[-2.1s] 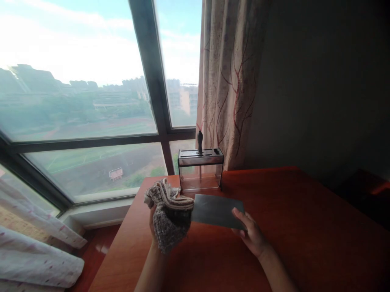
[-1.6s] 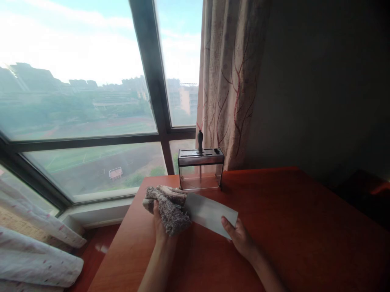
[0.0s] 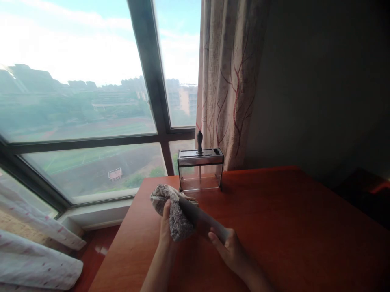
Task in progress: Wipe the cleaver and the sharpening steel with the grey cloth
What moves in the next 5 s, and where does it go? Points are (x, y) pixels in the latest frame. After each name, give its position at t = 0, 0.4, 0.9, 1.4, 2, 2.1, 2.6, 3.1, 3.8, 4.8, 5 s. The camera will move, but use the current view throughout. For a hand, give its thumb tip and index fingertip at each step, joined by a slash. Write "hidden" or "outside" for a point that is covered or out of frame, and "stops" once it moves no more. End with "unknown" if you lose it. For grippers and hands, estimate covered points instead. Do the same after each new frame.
grey cloth: (174, 213) (180, 213) (181, 210) (183, 213) (178, 214) (177, 214) (173, 213) (175, 212) (172, 215) (172, 213) (169, 212)
cleaver: (197, 217) (201, 216) (197, 225) (199, 228) (198, 225) (198, 220) (199, 212) (199, 214) (202, 207) (188, 218) (188, 221)
left hand: (173, 200)/(182, 194) (180, 201)/(187, 197) (174, 199)/(181, 195) (180, 202)/(187, 201) unknown
right hand: (210, 235)/(209, 239) (211, 235)/(210, 238) (210, 238)/(210, 241) (209, 239)/(208, 238) (209, 244)/(212, 253) (209, 242)/(213, 253) (214, 227)/(211, 245) (212, 232)/(212, 240) (221, 222)/(219, 228) (198, 244)/(203, 256) (201, 249)/(207, 260)

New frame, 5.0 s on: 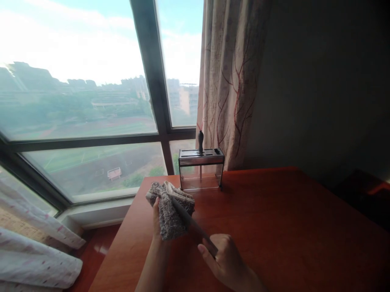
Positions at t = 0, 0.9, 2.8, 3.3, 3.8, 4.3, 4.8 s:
grey cloth: (170, 211) (166, 209) (172, 210) (175, 212) (178, 215) (181, 217) (190, 219)
cleaver: (189, 220) (205, 218) (213, 217) (208, 216) (194, 208) (190, 206) (192, 197)
left hand: (161, 197)/(175, 189) (153, 199)/(169, 188) (169, 202)/(172, 198) unknown
right hand: (202, 247)/(207, 258) (229, 233)/(228, 240) (240, 234)/(244, 236) (232, 233)/(229, 233) (201, 228)/(201, 240) (208, 230)/(213, 249) (205, 223)/(212, 242)

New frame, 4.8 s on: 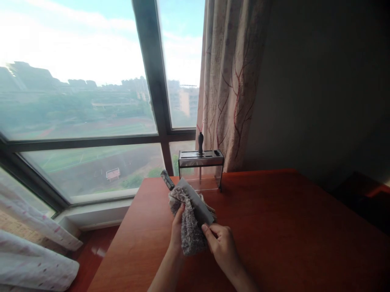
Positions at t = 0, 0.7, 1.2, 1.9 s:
grey cloth: (189, 221) (189, 221) (188, 218) (201, 224)
cleaver: (191, 199) (192, 196) (192, 194) (207, 198)
left hand: (188, 204)/(195, 201) (189, 205)/(196, 203) (189, 206)/(189, 203) (207, 216)/(204, 211)
right hand: (204, 225)/(212, 244) (204, 225)/(209, 245) (225, 209)/(220, 214) (189, 163)/(187, 153)

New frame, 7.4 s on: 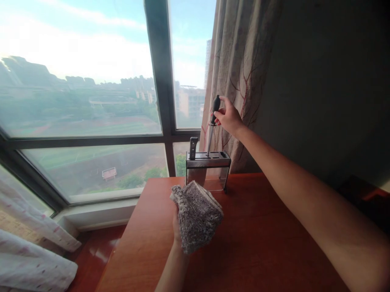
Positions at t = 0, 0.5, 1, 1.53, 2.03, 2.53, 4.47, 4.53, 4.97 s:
grey cloth: hidden hidden hidden (171, 210) (172, 211) (171, 213) hidden (179, 207) (184, 209)
black-handled sharpening steel: (211, 132) (218, 124) (215, 175) (195, 218) (188, 225) (188, 225) (196, 218) (194, 217) (198, 211)
right hand: (216, 113)/(217, 98) (222, 94)/(224, 75) (239, 174)/(250, 169) (215, 225)/(215, 226) (206, 237)/(199, 233) (206, 241)/(200, 230) (216, 230)/(207, 224) (220, 227)/(208, 223) (228, 222)/(215, 219)

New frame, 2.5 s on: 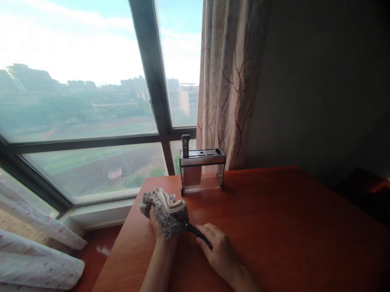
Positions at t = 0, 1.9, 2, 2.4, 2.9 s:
grey cloth: (166, 212) hidden (173, 206) (178, 208) (190, 211)
black-handled sharpening steel: (182, 224) (190, 217) (188, 216) (192, 210) (193, 208)
right hand: (201, 240)/(194, 228) (209, 228)/(201, 222) (213, 225)/(202, 222) (221, 220)/(209, 218) (214, 227)/(208, 219)

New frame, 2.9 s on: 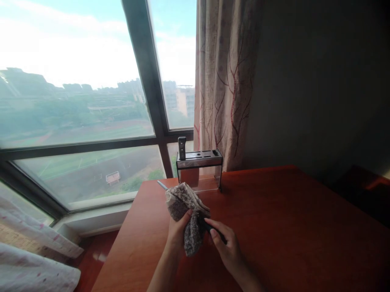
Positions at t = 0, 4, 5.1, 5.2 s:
grey cloth: (188, 215) hidden (163, 209) (164, 209)
black-handled sharpening steel: (191, 211) (188, 212) (209, 215) (211, 216)
right hand: (212, 230)/(206, 222) (210, 232)/(204, 221) (235, 227)/(228, 219) (238, 227)/(230, 218)

